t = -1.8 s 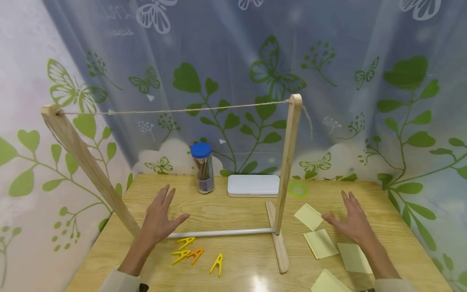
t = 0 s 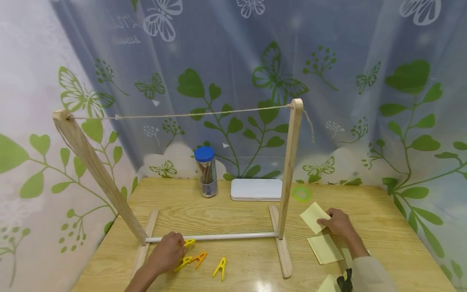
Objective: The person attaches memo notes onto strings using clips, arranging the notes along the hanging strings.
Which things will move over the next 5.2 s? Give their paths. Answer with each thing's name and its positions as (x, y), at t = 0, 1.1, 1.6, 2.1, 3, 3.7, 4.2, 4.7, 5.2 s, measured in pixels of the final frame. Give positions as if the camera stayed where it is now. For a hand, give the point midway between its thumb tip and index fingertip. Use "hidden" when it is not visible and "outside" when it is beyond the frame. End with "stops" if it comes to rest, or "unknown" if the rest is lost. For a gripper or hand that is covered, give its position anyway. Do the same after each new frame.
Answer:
yellow clothespin: (189, 243) (204, 195) (225, 143) (244, 104) (251, 114) stops
yellow memo note: (315, 217) (304, 221) (264, 187) (254, 156) (253, 135) (254, 135) (252, 138) stops
left hand: (188, 243) (207, 193) (228, 142) (244, 97) (253, 102) (254, 99) (253, 98) (230, 107) (211, 189)
right hand: (317, 217) (307, 224) (267, 197) (257, 162) (257, 144) (256, 143) (257, 146) (252, 173) (288, 211)

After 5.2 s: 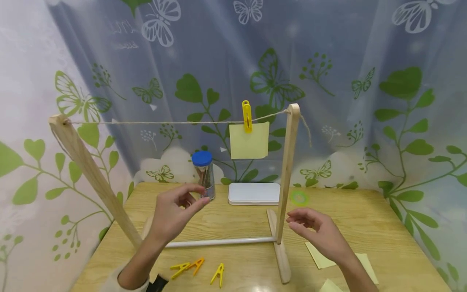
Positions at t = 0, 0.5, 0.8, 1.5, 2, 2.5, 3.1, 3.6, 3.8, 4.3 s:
yellow clothespin: (180, 268) (180, 268) (180, 268) (179, 266) (179, 260) (180, 246) (179, 223) (190, 197) (193, 184) (206, 148)
yellow memo note: (320, 255) (320, 255) (320, 255) (320, 252) (320, 253) (320, 243) (306, 245) (262, 236) (247, 222) (217, 188)
left hand: (209, 193) (195, 239) (187, 259) (179, 265) (182, 253) (182, 237) (187, 217) (197, 195) (199, 182) (208, 144)
right hand: (286, 215) (310, 228) (319, 234) (318, 248) (317, 243) (314, 239) (301, 245) (265, 232) (253, 226) (226, 195)

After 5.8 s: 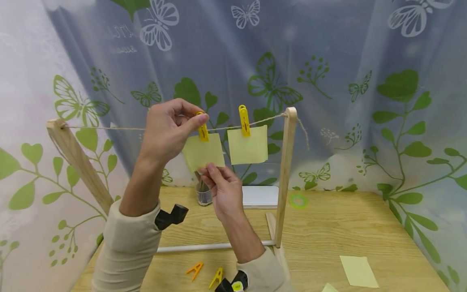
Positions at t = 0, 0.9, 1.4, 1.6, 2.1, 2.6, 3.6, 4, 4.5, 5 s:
orange clothespin: (196, 269) (196, 269) (196, 269) (196, 269) (196, 269) (196, 269) (196, 268) (196, 268) (192, 262) (190, 247)
yellow memo note: (359, 272) (359, 272) (359, 272) (359, 272) (359, 272) (359, 272) (359, 272) (356, 270) (359, 271) (351, 260)
left hand: (207, 119) (212, 119) (208, 116) (201, 114) (199, 182) (202, 231) (195, 268) (195, 268) (192, 261) (192, 241)
right hand: (210, 165) (213, 165) (213, 167) (215, 174) (256, 218) (302, 239) (346, 250) (347, 256) (349, 255) (349, 248)

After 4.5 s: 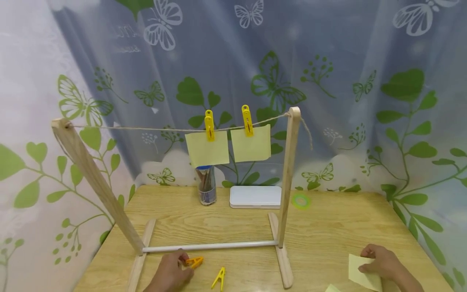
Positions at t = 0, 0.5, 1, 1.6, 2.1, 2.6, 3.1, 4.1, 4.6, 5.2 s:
orange clothespin: (194, 262) (192, 247) (188, 231) (179, 203) (167, 168) (160, 138) (163, 123) (165, 134) (166, 132) (168, 131)
yellow memo note: (364, 273) (356, 261) (325, 252) (270, 231) (219, 202) (182, 182) (169, 164) (168, 156) (167, 155) (166, 153)
left hand: (194, 260) (194, 241) (193, 222) (185, 195) (171, 163) (162, 133) (165, 116) (170, 126) (171, 125) (172, 122)
right hand: (352, 256) (353, 249) (328, 245) (277, 229) (228, 204) (195, 189) (184, 174) (183, 170) stops

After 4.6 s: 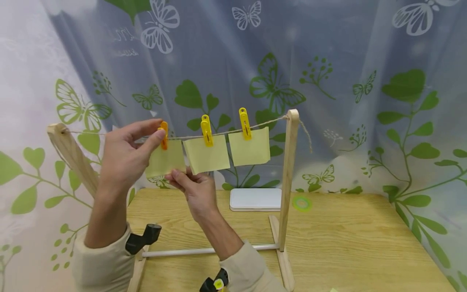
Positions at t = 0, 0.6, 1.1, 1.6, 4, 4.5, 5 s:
yellow clothespin: (220, 283) (220, 283) (220, 283) (220, 283) (220, 279) (219, 273) (212, 259)
yellow memo note: (333, 290) (333, 290) (333, 290) (333, 290) hidden (333, 290) (296, 282)
left hand: (168, 128) (170, 126) (164, 126) (171, 174) (221, 280) (220, 269) (215, 252)
right hand: (180, 173) (179, 173) (190, 188) (229, 228) unknown

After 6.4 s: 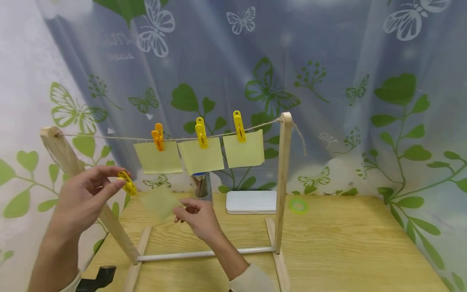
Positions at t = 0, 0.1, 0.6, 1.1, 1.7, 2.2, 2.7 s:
yellow clothespin: (128, 182) (119, 176) (104, 141) (107, 132) (108, 138) stops
yellow memo note: (160, 203) (154, 199) (127, 184) (117, 167) (116, 165) (113, 163) (113, 161)
left hand: (131, 176) (125, 169) (103, 134) (111, 124) (114, 129) (114, 130) (119, 129)
right hand: (178, 203) (173, 199) (150, 184) (138, 177) (135, 176) (136, 177) (130, 180)

